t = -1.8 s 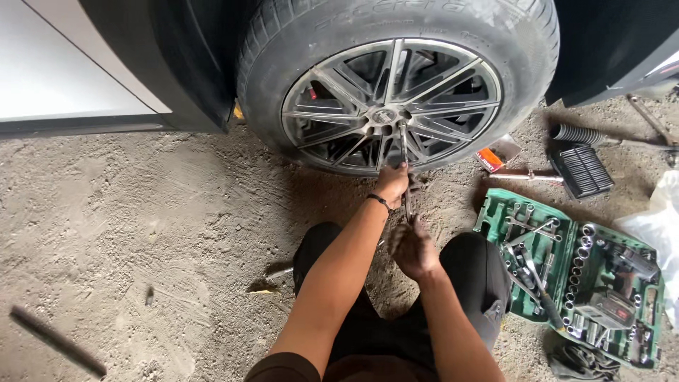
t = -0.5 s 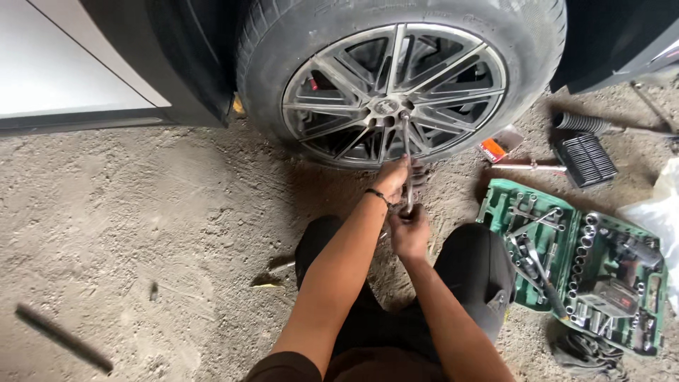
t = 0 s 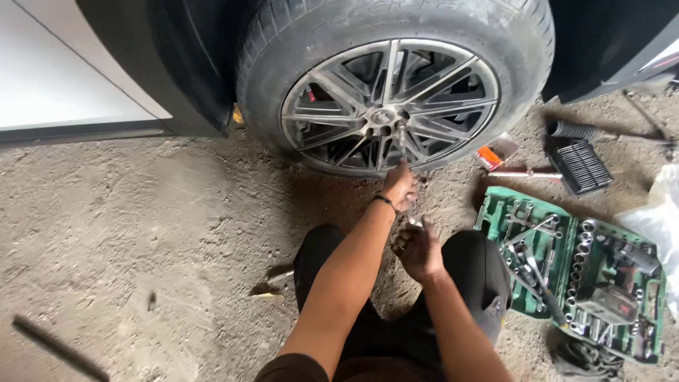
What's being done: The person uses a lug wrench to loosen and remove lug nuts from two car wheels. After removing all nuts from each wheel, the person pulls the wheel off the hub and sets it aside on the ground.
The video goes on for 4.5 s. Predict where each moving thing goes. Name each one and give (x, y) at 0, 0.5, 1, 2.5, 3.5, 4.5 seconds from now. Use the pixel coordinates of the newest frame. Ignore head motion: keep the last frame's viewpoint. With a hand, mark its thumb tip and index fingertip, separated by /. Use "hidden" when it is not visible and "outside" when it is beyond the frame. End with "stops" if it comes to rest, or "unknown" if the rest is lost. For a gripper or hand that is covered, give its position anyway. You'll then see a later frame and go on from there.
right hand: (415, 222)/(400, 227) (403, 224)/(418, 226) (418, 216)/(406, 225) (403, 226)/(417, 225) (406, 231)/(416, 218) (424, 218)/(412, 216)

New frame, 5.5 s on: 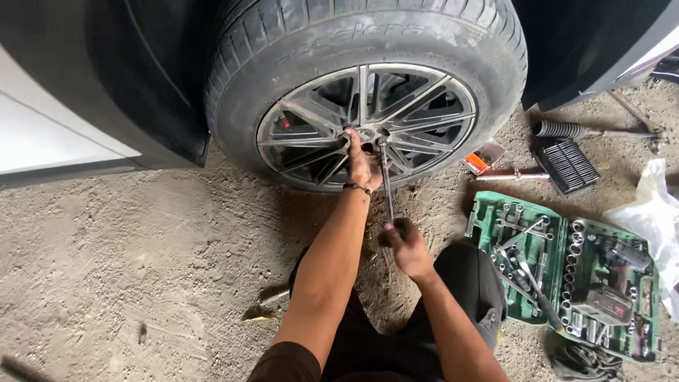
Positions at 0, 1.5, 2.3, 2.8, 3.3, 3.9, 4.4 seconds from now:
L-shaped chrome lug wrench: (387, 191) (382, 191) (391, 200) (392, 224) (381, 296) stops
left hand: (338, 129)/(370, 142) (347, 127)/(367, 148) (378, 134)/(374, 148) (395, 183)/(398, 188) (395, 190)/(394, 186) (342, 211)/(341, 211) (273, 129)/(288, 106)
right hand: (378, 224)/(383, 226) (379, 206)/(380, 195) (383, 224)/(386, 209) (382, 214)/(382, 213) (380, 198)/(389, 189) (381, 242)/(388, 239) (446, 85)/(408, 73)

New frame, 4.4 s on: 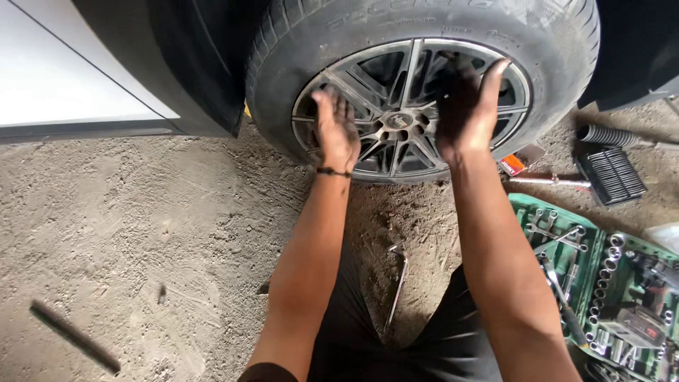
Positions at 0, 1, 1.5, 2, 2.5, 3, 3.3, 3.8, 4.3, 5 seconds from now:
car wheel with black and silver alloy rim: (416, 87) (418, 67) (414, 116) (439, 134) (434, 136) (411, 175) (379, 182) (386, 180) (372, 192) (271, 220)
left hand: (313, 101)/(327, 82) (323, 45)/(331, 72) (335, 120)/(335, 138) (369, 170)/(361, 191) (357, 182)/(367, 193) (326, 233)/(345, 250) (294, 264)/(287, 232) (304, 249)/(306, 231) (286, 268)/(286, 252) outside/(194, 350)
right hand: (507, 65)/(462, 53) outside/(438, 42) (490, 87)/(469, 95) (524, 185)/(489, 153) (531, 175)/(483, 180) (495, 211)/(464, 236) (414, 218)/(409, 235) (408, 227)/(409, 213) (389, 238)/(387, 247) (194, 368)/(237, 366)

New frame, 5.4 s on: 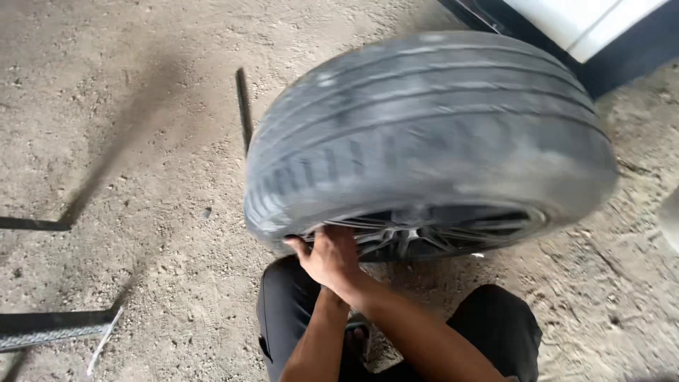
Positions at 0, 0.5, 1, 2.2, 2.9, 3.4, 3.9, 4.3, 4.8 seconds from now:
car wheel with black and silver alloy rim: (426, 149) (348, 136) (332, 126) (321, 142) (349, 119) (354, 129) stops
handful of metal lug nuts: hidden hidden hidden hidden hidden hidden (506, 349) (527, 350) (508, 353)
left hand: (323, 272)/(311, 251) (340, 259)/(307, 248) (353, 233)/(331, 207) (338, 203)/(314, 191) (416, 153)/(386, 152) (478, 229)/(465, 209) (497, 346)/(506, 331) (506, 344)/(506, 330) (520, 331)/(515, 319)
right hand: (290, 245)/(318, 240) (242, 217)/(270, 194) (252, 170)/(284, 167) (351, 177)/(385, 166) (428, 141)/(452, 140) (533, 258)/(546, 251) (529, 358)/(535, 348) (517, 348)/(521, 342) (497, 349)/(501, 349)

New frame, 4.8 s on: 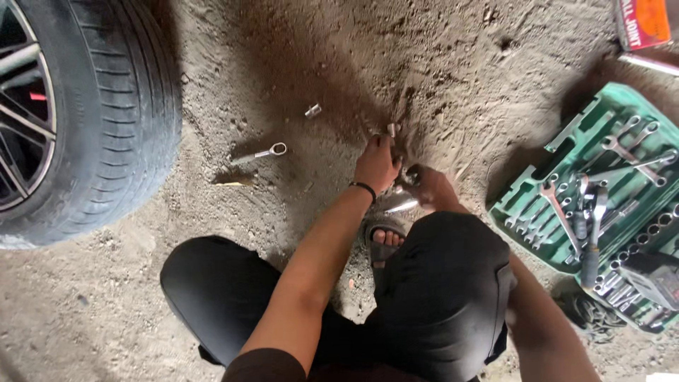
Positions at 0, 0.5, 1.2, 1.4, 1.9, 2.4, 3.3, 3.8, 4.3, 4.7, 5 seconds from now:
handful of metal lug nuts: (412, 176) (429, 174) (349, 109) (245, 116) outside outside outside outside outside outside outside
left hand: (399, 156)/(391, 145) (395, 135)/(385, 127) (323, 99)/(284, 60) (142, 128)/(128, 101) (17, 181)/(6, 177) (25, 180)/(23, 177) (28, 183)/(19, 179) (25, 184)/(16, 182) stops
right hand: (397, 185)/(404, 178) (408, 181)/(415, 169) (305, 76)/(304, 68) (213, 96)/(219, 97) (1, 164)/outside outside outside outside outside outside outside

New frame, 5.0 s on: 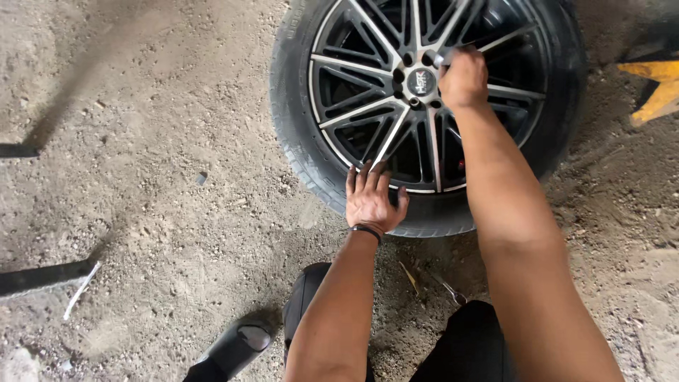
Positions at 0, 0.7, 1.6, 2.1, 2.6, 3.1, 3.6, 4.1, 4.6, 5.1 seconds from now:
handful of metal lug nuts: (441, 64) (411, 87) (411, 87) (411, 87) (411, 87) (411, 87) (411, 87) (411, 87) (411, 87) hidden
left hand: (403, 190)/(391, 174) (409, 191)/(395, 175) (478, 361)/(477, 344) (510, 334)/(518, 325) outside outside outside unknown
right hand: (441, 64)/(445, 60) (463, 154)/(468, 140) outside outside outside outside unknown

